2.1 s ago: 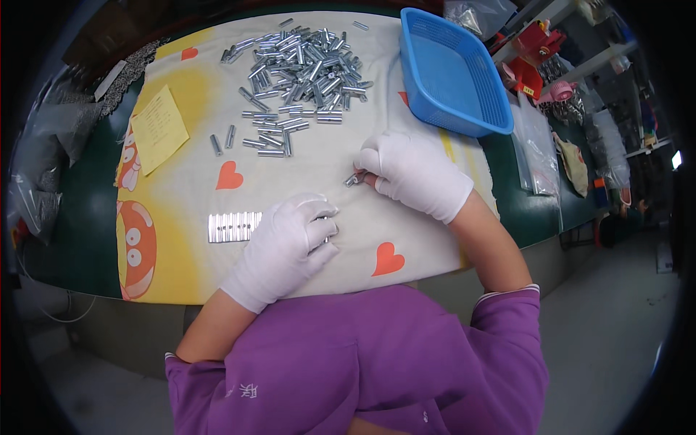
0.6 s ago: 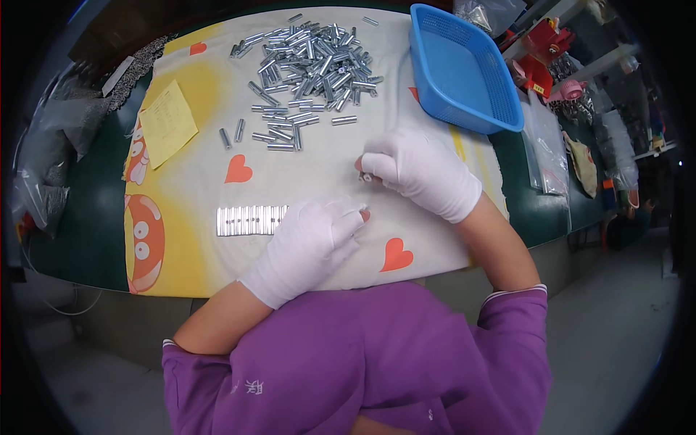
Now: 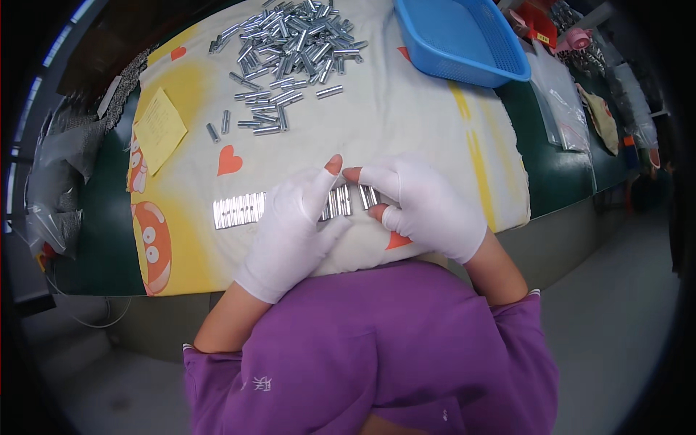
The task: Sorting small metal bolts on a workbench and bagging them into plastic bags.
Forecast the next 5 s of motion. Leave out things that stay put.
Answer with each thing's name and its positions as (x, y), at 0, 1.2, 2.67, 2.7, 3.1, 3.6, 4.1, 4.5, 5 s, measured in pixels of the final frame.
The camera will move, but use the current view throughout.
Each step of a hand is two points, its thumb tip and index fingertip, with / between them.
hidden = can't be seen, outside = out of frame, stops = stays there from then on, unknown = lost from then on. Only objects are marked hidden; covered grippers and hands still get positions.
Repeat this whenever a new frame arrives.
handful of silver metal bolts: (369, 196) (396, 190) (336, 201) (336, 201) (336, 201) (336, 201) (336, 201) (342, 201) (345, 200)
row of silver metal bolts: (244, 210) (266, 206) (228, 216) (228, 216) (248, 210) (290, 204) (261, 206) (262, 207) (271, 205)
left hand: (343, 221)/(344, 150) (388, 262)/(407, 198) (202, 248)/(187, 217) (202, 248)/(188, 219) (246, 254)/(228, 208) (282, 221)/(275, 183) (209, 225)/(200, 186) (224, 236)/(212, 191) (274, 247)/(270, 226)
right hand: (381, 212)/(353, 174) (429, 201)/(424, 190) (439, 202)/(433, 192) (440, 202)/(434, 191) (431, 203)/(426, 190) (387, 210)/(374, 188) (399, 201)/(381, 169) (391, 199)/(372, 179) (400, 208)/(383, 201)

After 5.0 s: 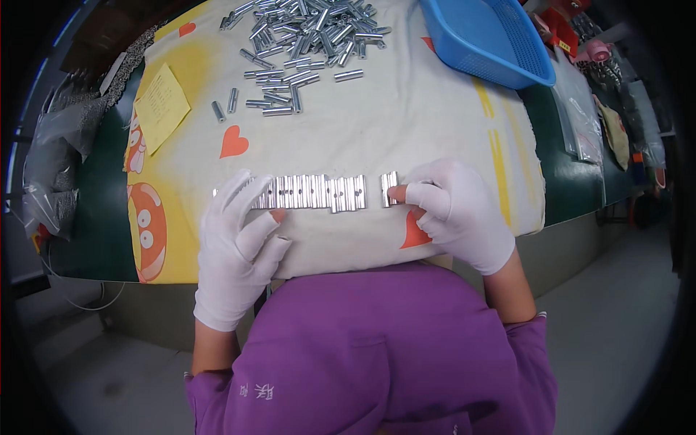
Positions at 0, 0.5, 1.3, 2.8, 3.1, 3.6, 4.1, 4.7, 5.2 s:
handful of silver metal bolts: (359, 192) (373, 192) (365, 193) (365, 201) (364, 197) (370, 195) (356, 194) (356, 196) (366, 206)
row of silver metal bolts: (277, 192) (264, 197) stops
left hand: (277, 238)/(275, 215) (307, 232)/(303, 200) (334, 201)/(332, 175) (345, 221)/(344, 184) (354, 221)/(351, 166) (368, 219)/(361, 156) (344, 220)/(340, 177) (342, 214)/(343, 181) (355, 216)/(353, 188)
right hand: (416, 205)/(400, 196) (396, 218)/(395, 192) (389, 207)/(378, 173) (390, 228)/(381, 179) (394, 231)/(379, 182) (414, 195)/(401, 167) (395, 180)/(381, 154) (372, 213)/(364, 184) (379, 224)/(374, 199)

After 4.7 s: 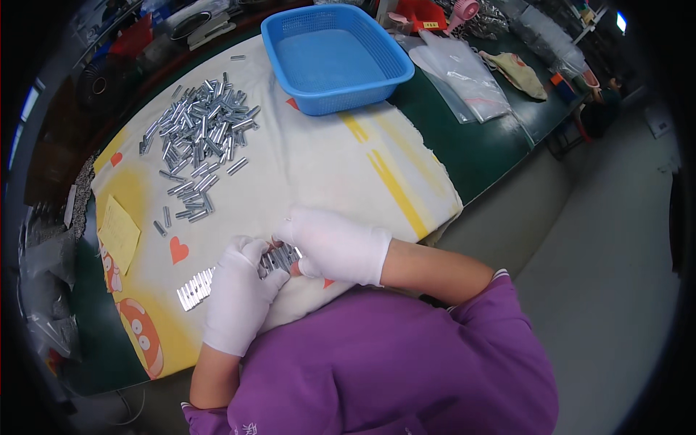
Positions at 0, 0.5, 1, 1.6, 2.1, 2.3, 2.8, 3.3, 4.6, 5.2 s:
handful of silver metal bolts: (281, 258) (287, 264) (296, 274) (298, 265) (292, 259) (291, 258) (290, 259) (295, 269) (293, 258) (294, 255)
left hand: (277, 276)/(266, 250) (284, 274)/(273, 253) (290, 283)/(279, 241) (291, 276)/(265, 229) (283, 273)/(259, 219) (283, 272)/(259, 218) (282, 273)/(256, 218) (286, 282)/(257, 222) (284, 270)/(255, 209) (277, 268)/(249, 212)
right hand: (300, 266)/(284, 245) (305, 274)/(291, 256) (309, 280)/(283, 252) (307, 276)/(290, 250) (304, 271)/(292, 249) (302, 270)/(291, 248) (301, 271)/(286, 247) (305, 275)/(288, 259) (304, 266)/(289, 244) (297, 273)/(276, 243)

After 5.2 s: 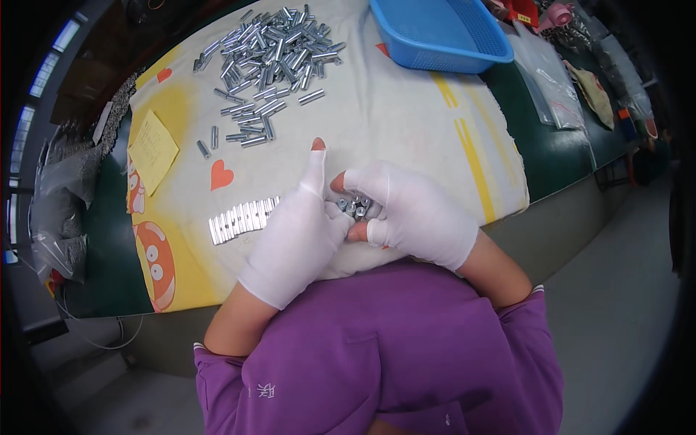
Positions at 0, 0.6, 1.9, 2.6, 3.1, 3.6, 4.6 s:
handful of silver metal bolts: (356, 208) hidden (525, 161) hidden hidden hidden hidden
clear zip plastic bag: (551, 80) (551, 80) (551, 80) (551, 80) (550, 70) (536, 59) hidden
left hand: (332, 217)/(313, 150) (287, 196)/(263, 140) (238, 193)/(221, 156) (234, 196)/(214, 155) (296, 164)/(306, 108) (487, 165)/(518, 150) (464, 64)/(458, 39)
right hand: (355, 228)/(341, 190) (381, 193)/(389, 184) (556, 152)/(529, 148) (558, 113)/(553, 112) (552, 87)/(548, 87) (543, 78)/(539, 76) unknown

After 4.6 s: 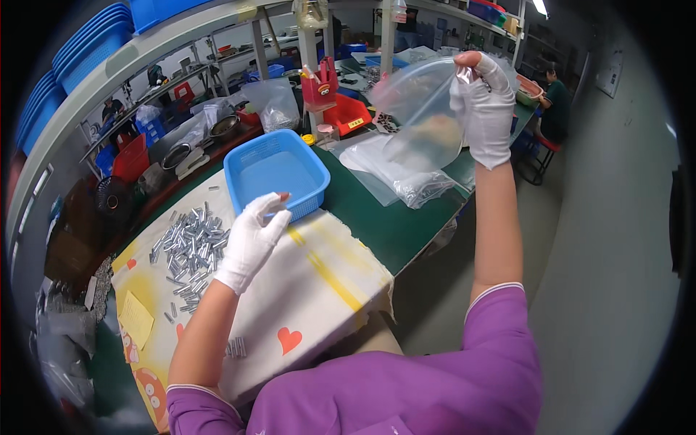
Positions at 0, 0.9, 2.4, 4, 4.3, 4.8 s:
handful of silver metal bolts: (465, 75) hidden hidden hidden hidden (329, 248)
clear zip plastic bag: (419, 114) (246, 192) (262, 228) (335, 224) (312, 273) (340, 194)
left hand: (286, 215)/(282, 196) (237, 232)/(238, 236) (269, 263)/(256, 241) (255, 239)/(250, 216) (226, 267)/(246, 232) (121, 272)/(138, 238)
right hand: (454, 68)/(449, 63) (258, 243)/(248, 229) (278, 256)/(279, 251) (260, 224)/(267, 217) (230, 315)/(244, 281) (339, 178)/(315, 190)

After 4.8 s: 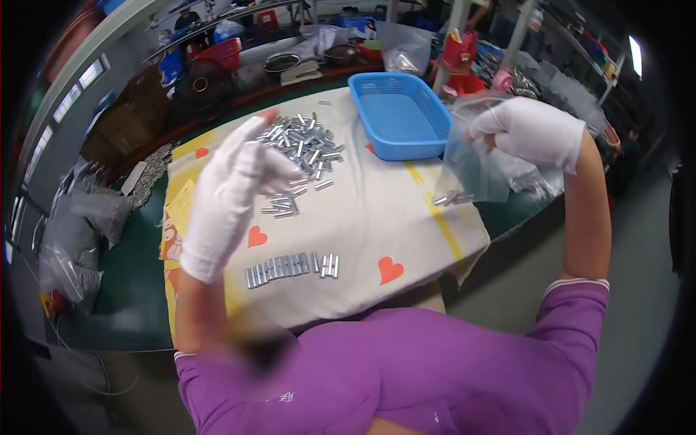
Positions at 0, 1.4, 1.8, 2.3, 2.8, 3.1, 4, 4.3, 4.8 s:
handful of silver metal bolts: (451, 198) (443, 210) hidden hidden hidden hidden hidden hidden hidden
brown cardboard box: (136, 111) (136, 111) (136, 111) (136, 111) (136, 111) (130, 138) (140, 129) (113, 129) (101, 125)
plastic bag of dark parts: hidden hidden (132, 93) (132, 93) hidden hidden (142, 118) (122, 120) (138, 112)
left hand: (260, 135)/(270, 114) (210, 302)/(208, 300) (121, 310)/(114, 306) (133, 305)/(128, 296) (128, 295)/(128, 290) (127, 296)/(129, 294) (129, 303)/(127, 291) stops
right hand: (506, 140)/(476, 142) (194, 268)/(182, 265) (179, 294)/(162, 290) (187, 293)/(181, 289) (122, 127)/(120, 109) (129, 149)/(130, 140) (161, 113)/(162, 113) (125, 143)/(128, 138) (149, 113)/(155, 111)

